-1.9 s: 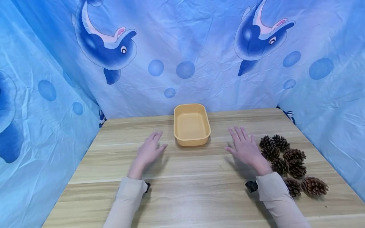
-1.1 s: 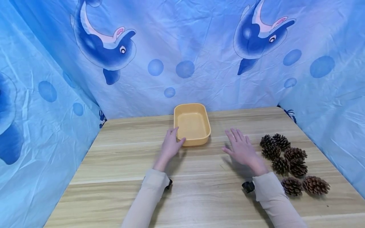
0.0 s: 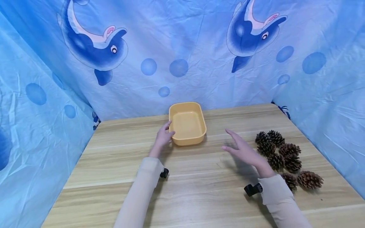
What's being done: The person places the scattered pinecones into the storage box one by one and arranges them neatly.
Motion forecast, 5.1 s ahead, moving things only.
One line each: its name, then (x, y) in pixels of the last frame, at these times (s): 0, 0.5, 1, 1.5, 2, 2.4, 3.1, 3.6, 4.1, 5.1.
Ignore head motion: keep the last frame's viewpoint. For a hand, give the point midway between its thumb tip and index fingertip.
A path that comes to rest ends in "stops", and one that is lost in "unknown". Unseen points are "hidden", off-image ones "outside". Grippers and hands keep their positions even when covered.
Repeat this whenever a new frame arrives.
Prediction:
yellow plastic storage box: (187, 124) (187, 124) (187, 124) (187, 125) (186, 128) (186, 132) (186, 141) (188, 150) (190, 155) (198, 160)
left hand: (169, 126) (169, 127) (169, 127) (167, 127) (166, 129) (165, 132) (164, 137) (166, 142) (169, 143) (178, 144)
right hand: (223, 138) (236, 145) (266, 156) (289, 164) (288, 172) (286, 176) stops

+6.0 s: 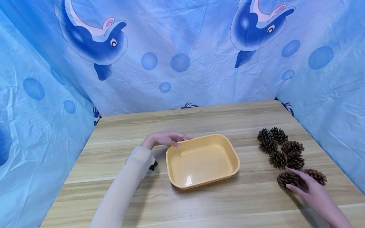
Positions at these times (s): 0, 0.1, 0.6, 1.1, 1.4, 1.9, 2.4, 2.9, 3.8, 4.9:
brown pinecone: (289, 181) (288, 180) (287, 181) (287, 181) (286, 178) (278, 168) (260, 160) (248, 159) (224, 150) (196, 142)
left hand: (183, 143) (184, 143) (186, 141) (178, 135) (173, 137) (168, 147) (166, 152) (166, 153) (168, 155) (170, 154)
right hand: (287, 177) (287, 177) (286, 177) (286, 177) (285, 175) (277, 167) (259, 158) (247, 157) (223, 148) (193, 140)

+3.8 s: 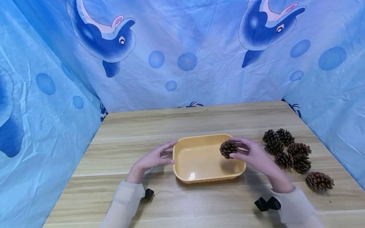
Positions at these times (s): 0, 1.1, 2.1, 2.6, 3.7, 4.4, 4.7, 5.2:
brown pinecone: (229, 150) (201, 141) (189, 145) (188, 147) (186, 151) stops
right hand: (228, 148) (199, 139) (185, 143) (185, 146) (183, 152) (184, 151) (189, 147) (199, 146)

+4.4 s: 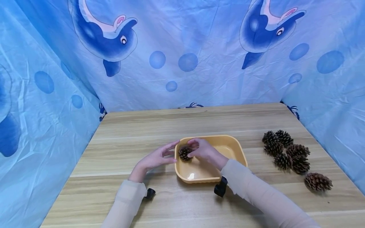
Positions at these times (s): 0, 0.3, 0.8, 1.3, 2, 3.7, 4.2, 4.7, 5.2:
large brown pinecone: (318, 182) (318, 182) (318, 182) (318, 182) (318, 182) (318, 182) (317, 181) (317, 179) (311, 170)
right hand: (185, 151) (190, 147) (200, 146) (218, 152) (260, 157) (326, 180) unknown

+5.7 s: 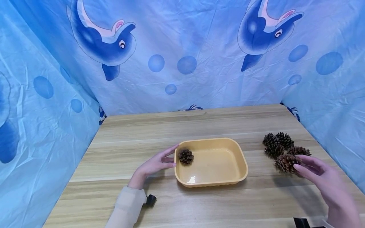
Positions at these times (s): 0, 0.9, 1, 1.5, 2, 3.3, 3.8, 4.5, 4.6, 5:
large brown pinecone: (289, 163) (258, 157) (254, 157) (239, 154) (228, 149) (202, 152) (200, 154) stops
right hand: (295, 163) (261, 154) (257, 154) (241, 152) (231, 146) (203, 150) stops

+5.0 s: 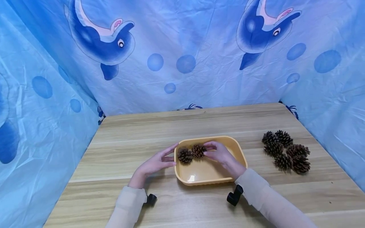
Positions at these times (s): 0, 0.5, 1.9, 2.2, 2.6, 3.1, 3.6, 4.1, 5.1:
right hand: (201, 152) (200, 151) (228, 143) (241, 142) (264, 143) (283, 148) (282, 153) (283, 157) (285, 163)

